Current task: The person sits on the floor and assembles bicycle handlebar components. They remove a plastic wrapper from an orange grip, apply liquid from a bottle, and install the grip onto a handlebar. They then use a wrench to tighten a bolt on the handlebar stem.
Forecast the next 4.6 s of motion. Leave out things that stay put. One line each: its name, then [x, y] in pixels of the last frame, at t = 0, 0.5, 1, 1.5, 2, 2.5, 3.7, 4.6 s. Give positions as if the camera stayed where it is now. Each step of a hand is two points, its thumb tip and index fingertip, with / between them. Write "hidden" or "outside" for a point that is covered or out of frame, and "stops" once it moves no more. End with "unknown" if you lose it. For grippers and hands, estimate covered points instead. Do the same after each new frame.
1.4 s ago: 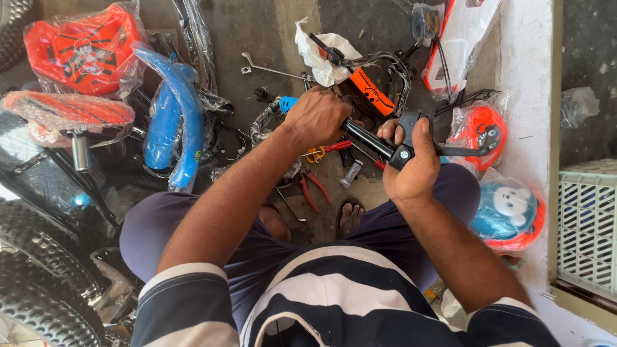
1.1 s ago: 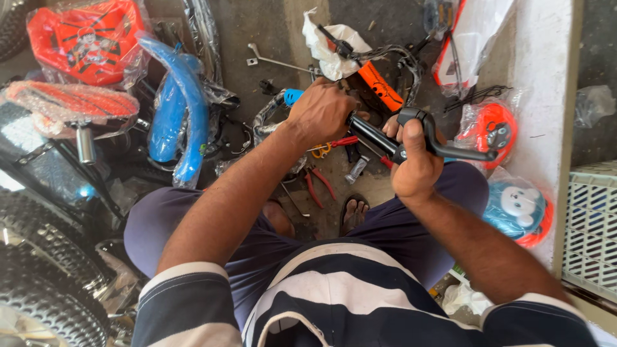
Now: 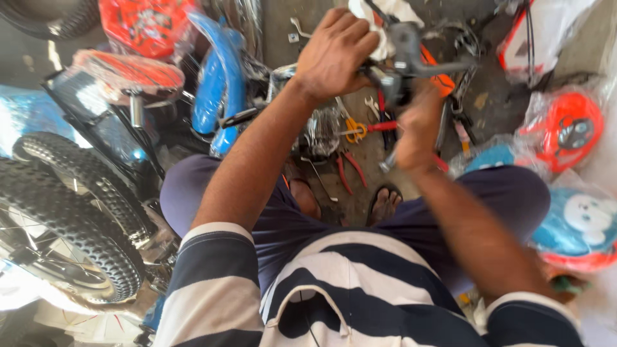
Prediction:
black handlebar with blue pad: [294, 75] [266, 63] [288, 22] [295, 4] [290, 8] [286, 21] [297, 75] [315, 83]
black brake lever: [410, 60] [371, 45] [383, 18] [383, 23] [361, 34] [370, 33] [355, 63] [377, 51]
red-handled pliers: [348, 169] [348, 169] [373, 197] outside [350, 114] [379, 85] [348, 162] [362, 180]
gray handlebar grip: [389, 161] [389, 161] [389, 161] [389, 161] [389, 161] [389, 161] [389, 161] [410, 144]
left hand: [373, 79]/[367, 47] [354, 71]/[339, 29] [358, 49]/[361, 19] [366, 46]/[369, 21] [358, 45]/[365, 29] [361, 48]/[365, 20] [355, 74]/[353, 28] [368, 86]/[368, 34]
right hand: [394, 108]/[398, 88] [341, 162]/[344, 159] [375, 188]/[367, 162] [431, 191]/[427, 151] [385, 106]/[387, 95] [394, 100]/[387, 81] [338, 162]/[347, 159] [392, 147]/[404, 145]

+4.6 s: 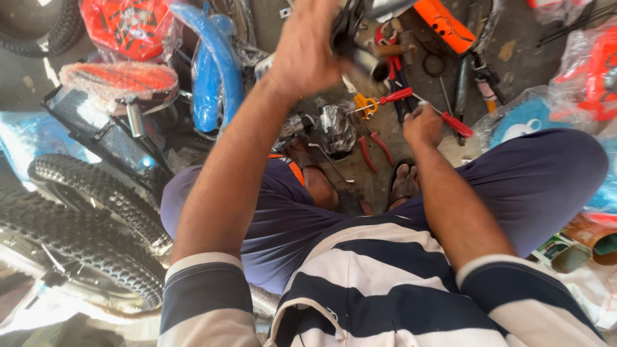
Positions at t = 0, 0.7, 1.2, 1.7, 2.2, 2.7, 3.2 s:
black handlebar with blue pad: [299, 60] [325, 73] [325, 75] [325, 78] [329, 79] [335, 87] [330, 77]
black brake lever: [362, 14] [397, 42] [404, 58] [412, 73] [415, 69] [422, 85] [420, 64]
gray handlebar grip: [419, 110] [456, 125] [454, 138] [430, 144] [420, 129] [435, 143] [431, 127]
left hand: [357, 55]/outside [385, 95]/[398, 68] [390, 110]/[395, 90] [402, 108]/[401, 96] [404, 104]/[406, 92] [419, 116]/[414, 101] [408, 101]/[411, 87]
right hand: [401, 115]/[414, 112] [441, 116]/[457, 88] [427, 139]/[451, 110] [413, 142]/[440, 115] [408, 139]/[442, 116] [435, 147]/[460, 126] [440, 130]/[462, 110]

